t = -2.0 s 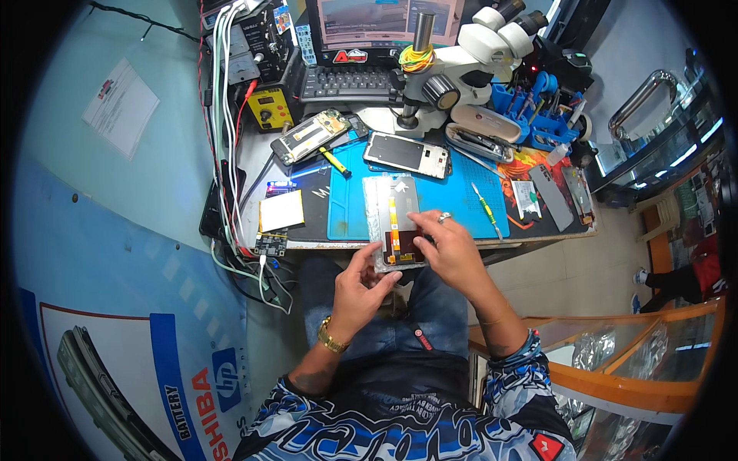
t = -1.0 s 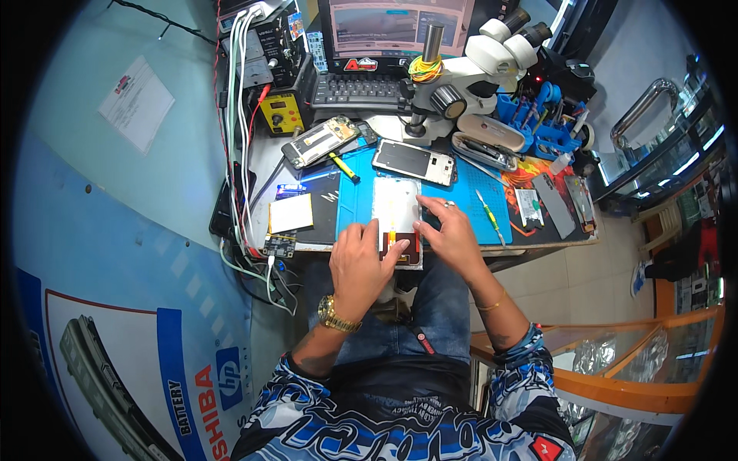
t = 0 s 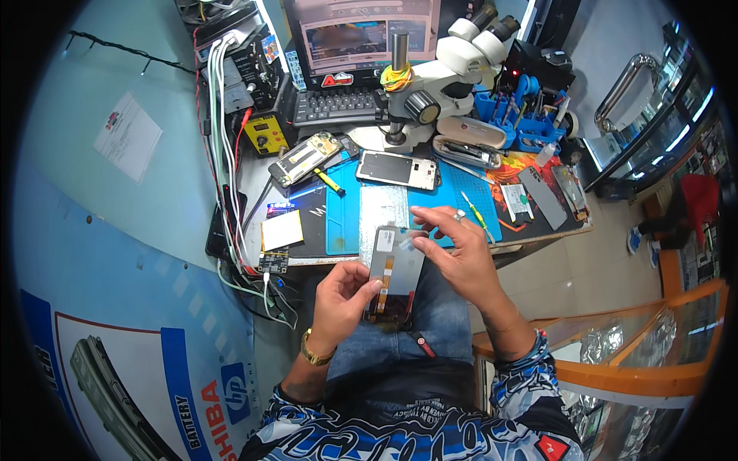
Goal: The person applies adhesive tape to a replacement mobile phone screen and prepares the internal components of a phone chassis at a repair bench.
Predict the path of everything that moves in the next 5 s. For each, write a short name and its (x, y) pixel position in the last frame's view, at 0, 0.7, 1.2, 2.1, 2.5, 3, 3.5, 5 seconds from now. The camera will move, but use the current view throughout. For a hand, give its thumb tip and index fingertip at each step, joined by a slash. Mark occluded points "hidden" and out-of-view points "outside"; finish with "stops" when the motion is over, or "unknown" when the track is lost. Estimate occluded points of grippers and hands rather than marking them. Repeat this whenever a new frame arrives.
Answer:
grey phone screen with orange flex cable and white label: (393, 274) (396, 300) (397, 301) (392, 258) (388, 230) (385, 231) (385, 235) (382, 228)
left hand: (376, 283)/(370, 274) (378, 313)/(372, 302) (385, 310)/(379, 300) (377, 263)/(370, 251) (376, 234)/(366, 226) (390, 273)/(374, 254) (373, 284)/(376, 281) (374, 279)/(372, 270)
right hand: (417, 242)/(415, 207) (418, 265)/(406, 238) (413, 275)/(405, 247) (496, 272)/(501, 251) (405, 253)/(402, 231) (402, 252)/(402, 229) (404, 256)/(390, 222) (441, 224)/(443, 195)

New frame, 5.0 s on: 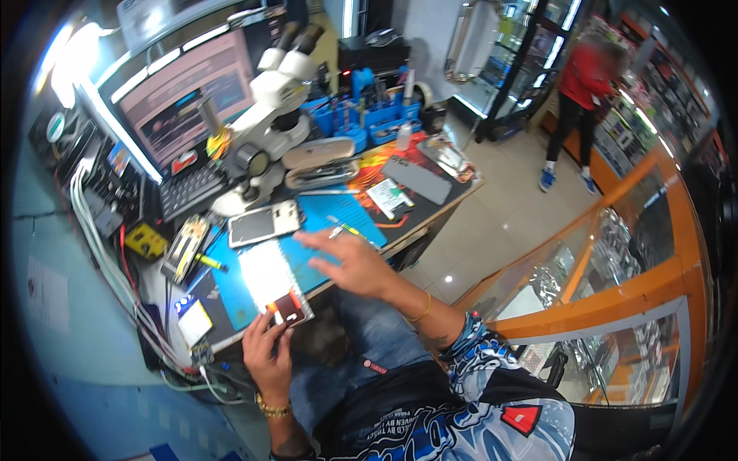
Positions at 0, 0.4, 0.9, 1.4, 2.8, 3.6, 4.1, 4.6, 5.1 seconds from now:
phone screen with yellow flower sticker: (446, 159) (443, 154) (452, 153) (470, 158) (301, 278) (296, 278) stops
left hand: (289, 332)/(283, 326) (281, 318)/(272, 316) (278, 307)/(267, 306) (280, 299)/(269, 284) (279, 303)/(267, 285) (280, 307)/(271, 289) (280, 306)/(270, 287) (280, 305)/(268, 284) (277, 303)/(267, 280)
right hand: (319, 259)/(308, 232) (447, 169)/(453, 146) (457, 168)/(458, 142) (470, 156)/(470, 149) (308, 273)/(306, 243) (302, 291)/(292, 268) (300, 287)/(284, 268) stops

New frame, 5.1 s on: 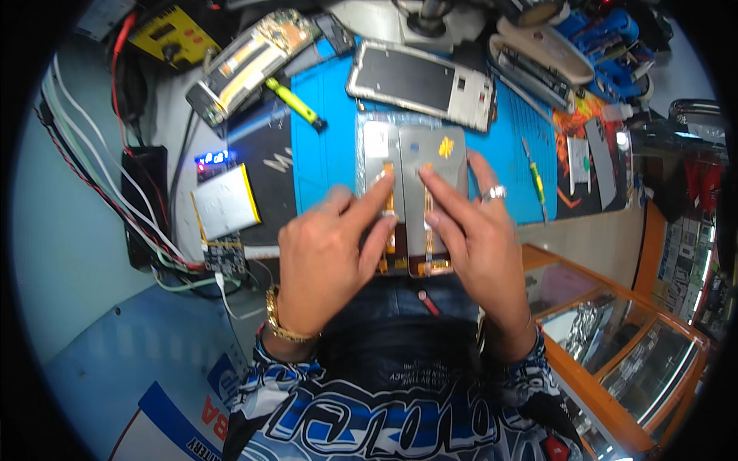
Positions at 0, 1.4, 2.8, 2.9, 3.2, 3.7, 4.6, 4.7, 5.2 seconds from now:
grey phone screen with orange flex cable and white label: (383, 197) (383, 193) (386, 195) (386, 196) (379, 192) (385, 192) (383, 166) (382, 163) (374, 148)
phone screen with yellow flower sticker: (434, 198) (434, 195) (435, 187) (435, 189) (432, 187) (438, 190) (483, 159) (476, 153) (498, 198)
left hand: (387, 220)/(389, 177) (403, 237)/(388, 183) (372, 202)/(378, 166) (371, 203)/(377, 166) (366, 200)/(365, 166) (368, 200)/(354, 159) (402, 198)/(345, 126) (396, 195)/(345, 120) (386, 181)/(341, 110)
right hand: (436, 214)/(429, 173) (437, 215)/(429, 174) (452, 190)/(463, 143) (451, 190)/(462, 143) (445, 190)/(459, 140) (462, 187)/(469, 140) (466, 171)/(486, 158) (465, 165)/(485, 151) (456, 333)/(456, 324)

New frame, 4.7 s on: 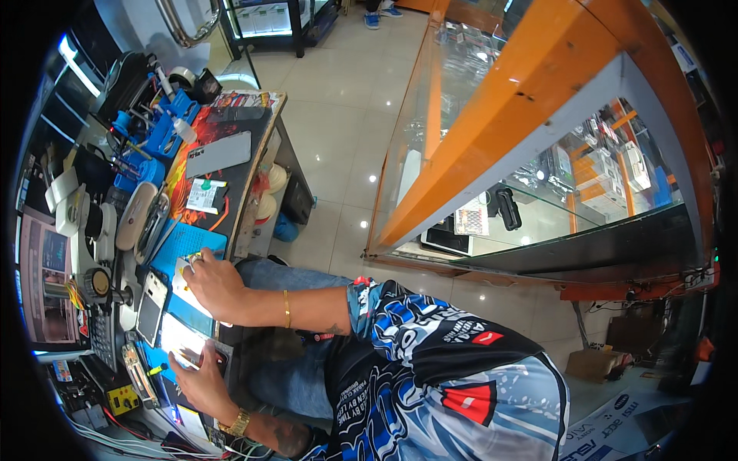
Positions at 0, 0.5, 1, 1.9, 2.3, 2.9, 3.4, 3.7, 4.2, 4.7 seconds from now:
grey phone screen with orange flex cable and white label: (191, 345) (186, 344) (189, 345) (180, 360) (175, 360) (167, 365) (297, 351) (284, 332) (303, 320) (289, 286)
bubble-wrapped phone screen: (470, 213) (470, 213) (471, 201) (478, 197) (506, 168) (492, 177) (392, 311) (317, 319) (337, 351) (314, 342)
green rubber band: hidden hidden hidden hidden hidden hidden (424, 285) (329, 296) (349, 256) hidden
left hand: (207, 345)/(168, 354) (202, 347)/(166, 351) (185, 355)/(167, 352) (175, 370)/(171, 361) (171, 373)/(167, 365) (170, 385)/(162, 374) (293, 358)/(295, 351) (278, 346)/(282, 326) (295, 336)/(301, 329) (292, 334)/(279, 314)
right hand: (205, 291)/(197, 275) (309, 346)/(311, 339) (468, 197)/(496, 180) (485, 190)/(489, 190) (519, 167)/(519, 166) (509, 180)/(510, 177) (415, 310)/(411, 295) (330, 322)/(324, 309) (354, 265)/(339, 256) (288, 256)/(281, 248)

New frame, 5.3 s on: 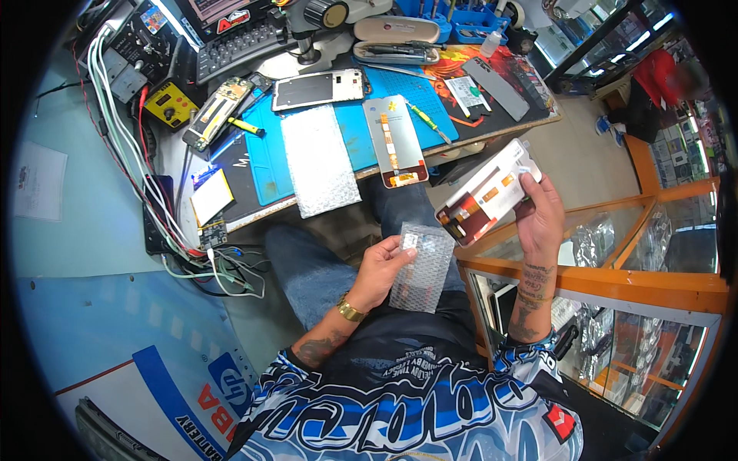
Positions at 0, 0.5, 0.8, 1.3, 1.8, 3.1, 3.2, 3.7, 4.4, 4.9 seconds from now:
grey phone screen with orange flex cable and white label: (489, 194) (460, 224) (466, 238) (428, 264) (412, 266) (457, 233) (457, 232) (445, 250) (410, 309) (404, 286)
bubble wrap sleeve: (319, 161) (319, 161) (319, 161) (319, 161) (321, 154) (378, 287) (387, 290) (403, 299) (410, 313) (405, 290)
bubble-wrapped phone screen: (421, 267) (404, 264) (406, 292) (421, 334) (421, 334) (421, 334) (421, 334) (421, 334) (417, 329) (411, 306)
left hand: (414, 251)/(420, 241) (402, 245)/(387, 212) (405, 275)/(392, 253) (380, 271)/(374, 259) (331, 152)/(281, 140) (376, 296)/(374, 286) (386, 302)/(383, 291) (397, 307)/(399, 296) (400, 292)/(402, 284) (398, 278)/(397, 265)
right hand: (529, 174)/(523, 164) (490, 196)/(482, 186) (493, 210)/(485, 199) (446, 240)/(439, 235) (431, 243)/(425, 237) (495, 222)/(492, 211) (499, 221)/(496, 210) (474, 233)/(473, 213) (417, 283)/(412, 271) (416, 265)/(426, 245)

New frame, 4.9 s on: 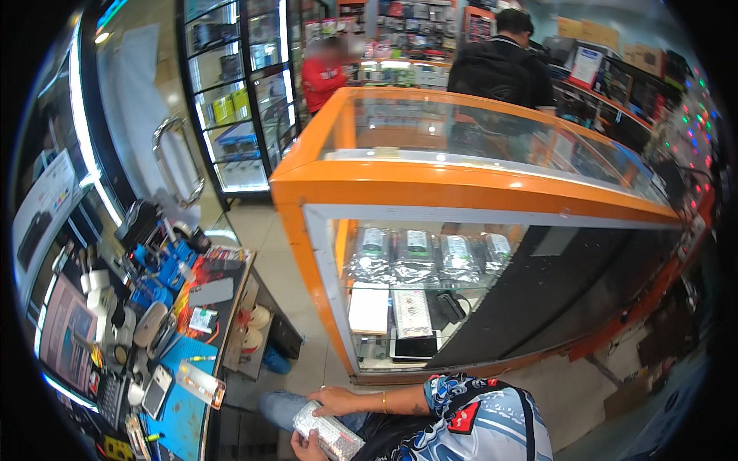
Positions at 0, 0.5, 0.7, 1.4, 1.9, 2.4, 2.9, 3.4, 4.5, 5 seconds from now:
grey phone screen with orange flex cable and white label: (327, 431) (322, 423) (355, 407) (441, 359) (422, 326) (454, 317) (420, 313) (416, 310) (407, 304) (407, 304)
bubble wrap sleeve: (329, 432) (321, 423) (355, 407) (442, 360) (422, 327) (455, 317) (420, 314) (417, 311) (407, 304) (407, 304)
bubble-wrapped phone screen: (334, 437) (327, 428) (359, 410) (442, 361) (422, 327) (455, 319) (421, 315) (418, 313) (409, 305) (409, 305)
bubble wrap sleeve: (412, 313) (412, 313) (412, 313) (412, 313) (402, 309) (393, 304) (389, 331) (390, 340) (404, 355) (388, 359)
phone screen with orange flex cable: (412, 313) (412, 313) (412, 313) (412, 313) (402, 309) (393, 304) (389, 331) (390, 340) (413, 338) (431, 318)
left hand: (311, 433)/(306, 428) (307, 421)/(306, 412) (341, 404)/(339, 394) (427, 325)/(402, 313) (414, 320)/(395, 313) (379, 319)/(376, 318) (383, 353)/(380, 351) (382, 361)/(382, 357) (390, 380)/(389, 370) (378, 380)/(377, 369)
right hand: (316, 415)/(307, 399) (341, 394)/(333, 393) (371, 407)/(364, 397) (447, 369)/(446, 353) (431, 323)/(426, 313) (464, 313)/(460, 306) (425, 309)/(421, 306) (432, 302)/(436, 287) (430, 314)/(430, 317) (448, 286)/(444, 288)

